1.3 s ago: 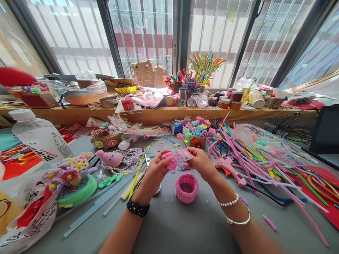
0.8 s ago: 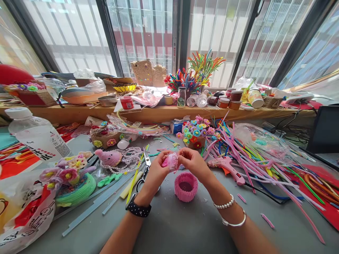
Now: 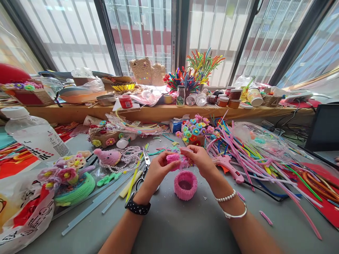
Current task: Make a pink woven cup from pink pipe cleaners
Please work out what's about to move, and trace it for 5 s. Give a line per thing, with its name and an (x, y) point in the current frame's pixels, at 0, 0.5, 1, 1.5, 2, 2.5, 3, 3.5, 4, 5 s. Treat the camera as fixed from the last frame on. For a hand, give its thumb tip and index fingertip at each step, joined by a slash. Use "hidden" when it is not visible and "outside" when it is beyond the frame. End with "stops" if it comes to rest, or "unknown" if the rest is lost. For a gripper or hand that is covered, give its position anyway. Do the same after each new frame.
pink clay lump: (173, 159) (175, 165) (171, 163) (172, 155) (178, 156) (185, 155) (184, 155) (195, 152) (193, 148) hidden
clear plastic clay wrapper: (181, 160) (181, 161) (175, 153) (168, 149) (173, 147) (176, 152) (171, 155) (164, 153) (166, 154) (181, 159)
left hand: (180, 162)/(178, 157) (169, 151)/(176, 153) (170, 154)/(172, 155) (168, 152)/(167, 153) (173, 155)/(172, 159) (174, 155)/(177, 157) (172, 153)/(175, 156) (165, 150)/(166, 150) (169, 151)/(171, 152) (175, 155)/(177, 156)
right hand: (180, 149)/(186, 156) (181, 149)/(182, 155) (184, 144)/(185, 143) (171, 160)/(169, 154) (172, 158)/(174, 154) (179, 152)/(179, 155) (176, 154)/(177, 156) (194, 139)/(190, 143) (185, 147)/(184, 143) (191, 142)/(194, 156)

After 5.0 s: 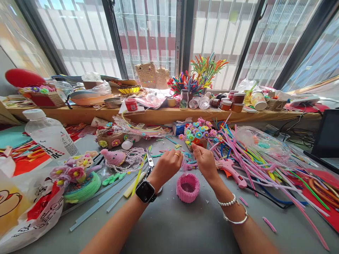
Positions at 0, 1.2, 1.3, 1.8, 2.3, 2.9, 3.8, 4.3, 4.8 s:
pink clay lump: hidden (181, 158) (180, 158) (181, 156) (187, 152) (190, 148) (176, 156) (182, 155) (191, 156)
clear plastic clay wrapper: (184, 162) (172, 155) (172, 155) (170, 153) (171, 155) (163, 152) (168, 156) (169, 154) (176, 158)
left hand: (177, 157)/(180, 158) (175, 151)/(174, 157) (175, 151)/(173, 157) (173, 151)/(175, 153) (171, 150)/(172, 153) (168, 151)/(169, 153) (172, 154)/(173, 153) (174, 153)/(175, 154) (175, 153)/(173, 156)
right hand: (193, 145)/(196, 159) (176, 158)/(175, 154) (174, 160)/(174, 157) (178, 154)/(176, 154) (183, 152)/(183, 147) (187, 147)/(186, 145) (177, 158)/(172, 156) (176, 156)/(178, 152) (186, 149)/(187, 155)

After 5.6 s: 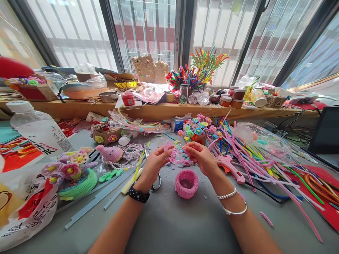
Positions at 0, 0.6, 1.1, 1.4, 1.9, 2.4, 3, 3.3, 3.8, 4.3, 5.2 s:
pink clay lump: (191, 155) hidden hidden hidden (190, 161) (191, 159) (184, 150) (182, 153) (190, 144) (184, 148) (177, 156)
clear plastic clay wrapper: (176, 155) (177, 155) (176, 160) (177, 159) (177, 157) (182, 157) (173, 150) (172, 150) (170, 151) (175, 152) (170, 148)
left hand: (174, 149)/(175, 147) (173, 148)/(174, 147) (176, 151)/(173, 148) (178, 152)/(175, 149) (174, 149)/(173, 154) (178, 153)/(178, 153) (174, 150)/(174, 149) (174, 149)/(172, 149) (171, 148)/(169, 148) (173, 148)/(171, 148) (175, 149)/(173, 150)
right hand: (185, 147)/(185, 148) (186, 145)/(184, 146) (177, 152)/(180, 152) (180, 151)/(181, 155) (182, 148)/(182, 155) (185, 145)/(185, 153) (180, 151)/(179, 144) (178, 152)/(175, 149) (187, 144)/(188, 141) (183, 146)/(183, 143) (177, 154)/(172, 153)

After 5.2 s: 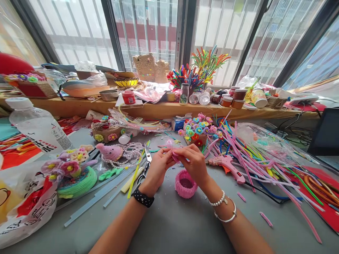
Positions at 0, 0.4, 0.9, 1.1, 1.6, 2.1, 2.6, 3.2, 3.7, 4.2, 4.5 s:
pink clay lump: (177, 156) (183, 148) (198, 140) (194, 142) (192, 155) (194, 161) (192, 159) (190, 156) (186, 160) hidden hidden
clear plastic clay wrapper: (170, 147) (172, 151) (172, 150) (170, 146) (172, 147) (176, 157) (176, 153) (170, 150) (175, 149) (173, 149) (178, 153)
left hand: (176, 149)/(173, 150) (175, 148)/(172, 149) (174, 147)/(169, 146) (172, 146)/(170, 145) (176, 148)/(172, 141) (175, 151)/(176, 145) (178, 150)/(174, 151) (173, 147)/(172, 148) (177, 151)/(176, 152) (173, 147)/(174, 149) (173, 153)/(176, 152)
right hand: (178, 153)/(173, 152) (184, 148)/(181, 145) (197, 138)/(197, 135) (196, 138)/(196, 137) (184, 147)/(181, 151) (185, 151)/(187, 159) (180, 151)/(181, 153) (178, 153)/(178, 152) (179, 152)/(178, 152) (179, 150)/(177, 153) (178, 151)/(177, 155)

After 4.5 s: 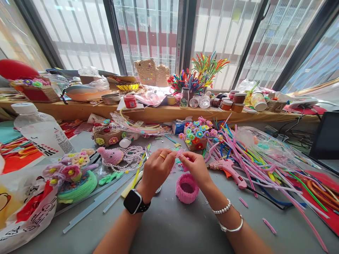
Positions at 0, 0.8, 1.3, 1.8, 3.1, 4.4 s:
right hand: (179, 155)/(177, 159) (179, 155)/(177, 158) (180, 153)/(177, 156) (181, 153)/(179, 158) (180, 154)/(179, 152) (180, 155)/(181, 148)

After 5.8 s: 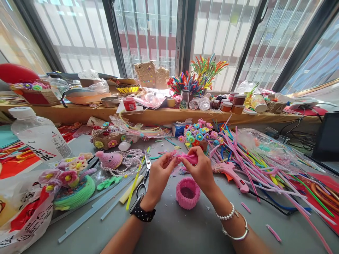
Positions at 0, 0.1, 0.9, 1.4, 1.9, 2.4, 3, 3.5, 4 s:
pink clay lump: (190, 159) (191, 156) (199, 151) (196, 151) (194, 150) (184, 154) (181, 158) (188, 151) (179, 157)
clear plastic clay wrapper: (176, 156) (176, 156) (172, 159) (172, 164) (174, 161) (175, 159) (177, 166) (177, 160) (176, 159)
left hand: (178, 158)/(178, 153) (178, 158)/(177, 153) (175, 158)/(174, 153) (171, 161)/(177, 153) (173, 165)/(183, 159) (173, 162)/(177, 159) (177, 160)/(179, 156) (178, 159)/(180, 154) (178, 159)/(178, 152)
right hand: (181, 157)/(186, 152) (184, 155)/(186, 150) (198, 146)/(193, 143) (194, 148)/(197, 162) (189, 153)/(190, 143) (182, 158)/(181, 148) (182, 159)/(177, 157) (188, 151)/(188, 149) (181, 160)/(175, 158)

